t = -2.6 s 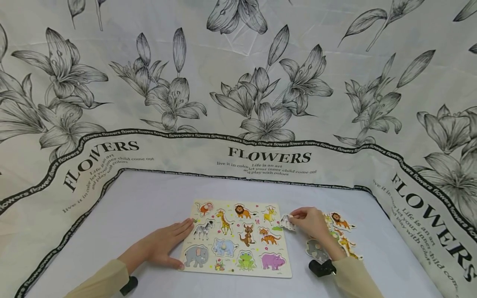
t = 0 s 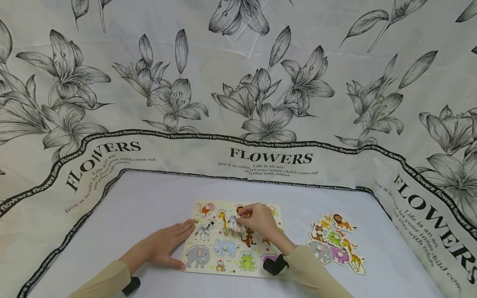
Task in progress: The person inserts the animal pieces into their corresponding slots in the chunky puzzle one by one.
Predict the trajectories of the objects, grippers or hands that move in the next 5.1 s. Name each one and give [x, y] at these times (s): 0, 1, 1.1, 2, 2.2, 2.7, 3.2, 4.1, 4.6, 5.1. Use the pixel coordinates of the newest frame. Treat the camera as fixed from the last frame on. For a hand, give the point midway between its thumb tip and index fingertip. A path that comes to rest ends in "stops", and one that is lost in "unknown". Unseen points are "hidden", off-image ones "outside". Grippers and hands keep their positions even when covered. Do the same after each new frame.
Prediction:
zebra puzzle piece: [234, 223] [214, 225] [213, 226] [203, 233] [202, 233] [201, 232] [201, 232] [202, 231] stops
right hand: [244, 217] [225, 218] [224, 218] [214, 225] [213, 226] [211, 226] [213, 225] [213, 226] [220, 224] [227, 222]

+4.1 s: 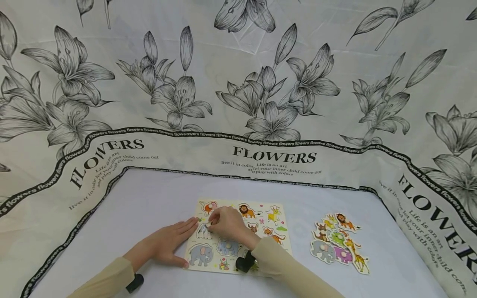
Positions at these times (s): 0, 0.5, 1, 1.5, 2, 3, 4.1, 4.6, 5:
right hand: [216, 224] [223, 223] [230, 221] [238, 218] [250, 218] [276, 223] [312, 232] [324, 238] [327, 245]

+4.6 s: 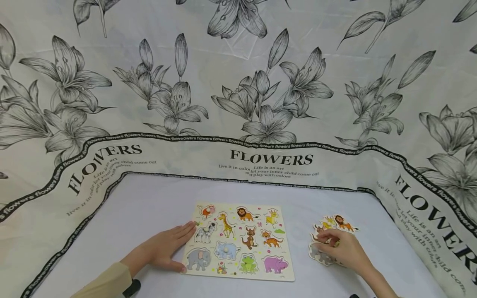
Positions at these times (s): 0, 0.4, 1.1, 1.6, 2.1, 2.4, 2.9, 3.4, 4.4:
gray elephant puzzle piece: [320, 254] [320, 253] [320, 253] [319, 252] [319, 252] [318, 252] [315, 249] [309, 244] [287, 242]
right hand: [321, 240] [325, 246] [325, 249] [325, 249] [324, 249] [324, 249] [322, 246] [316, 241] [294, 239]

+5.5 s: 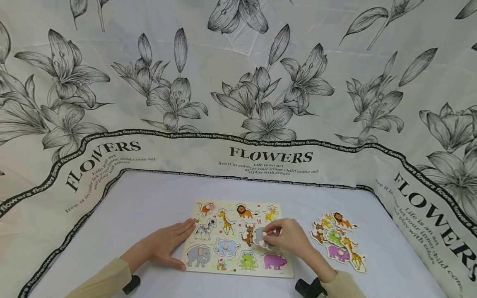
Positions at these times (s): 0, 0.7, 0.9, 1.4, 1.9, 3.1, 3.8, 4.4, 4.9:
gray elephant puzzle piece: [264, 238] [247, 237] [242, 238] [231, 240] [222, 240] [205, 247] [199, 251] [197, 254] [196, 255]
right hand: [270, 234] [253, 235] [249, 235] [238, 236] [230, 237] [212, 243] [206, 247] [204, 249] [203, 251]

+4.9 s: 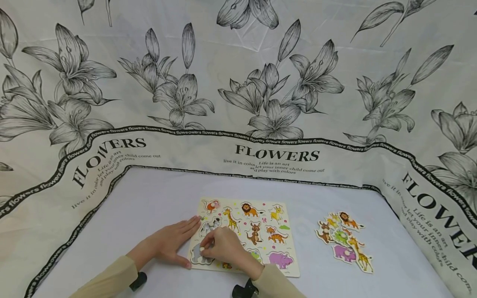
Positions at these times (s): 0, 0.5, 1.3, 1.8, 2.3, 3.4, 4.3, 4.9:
right hand: [209, 249] [209, 251] [211, 248] [218, 242] [231, 235] [265, 221] [290, 222] [303, 223]

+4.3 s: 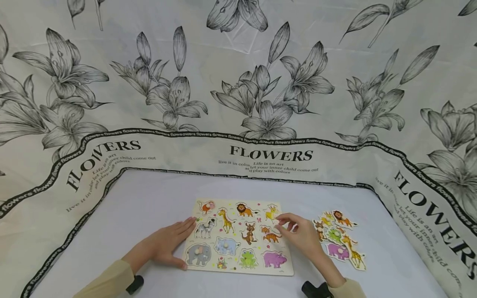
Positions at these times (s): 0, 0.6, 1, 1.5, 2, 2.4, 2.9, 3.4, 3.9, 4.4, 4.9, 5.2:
brown kangaroo puzzle piece: [320, 228] [320, 228] [320, 228] [320, 228] [320, 228] [320, 228] [320, 228] [318, 231] [317, 230] [316, 229] [313, 227] [308, 226]
right hand: [284, 222] [297, 223] [305, 223] [315, 225] [322, 226] [324, 224] [324, 226] [323, 228] [323, 229] [323, 227] [321, 222] [316, 222]

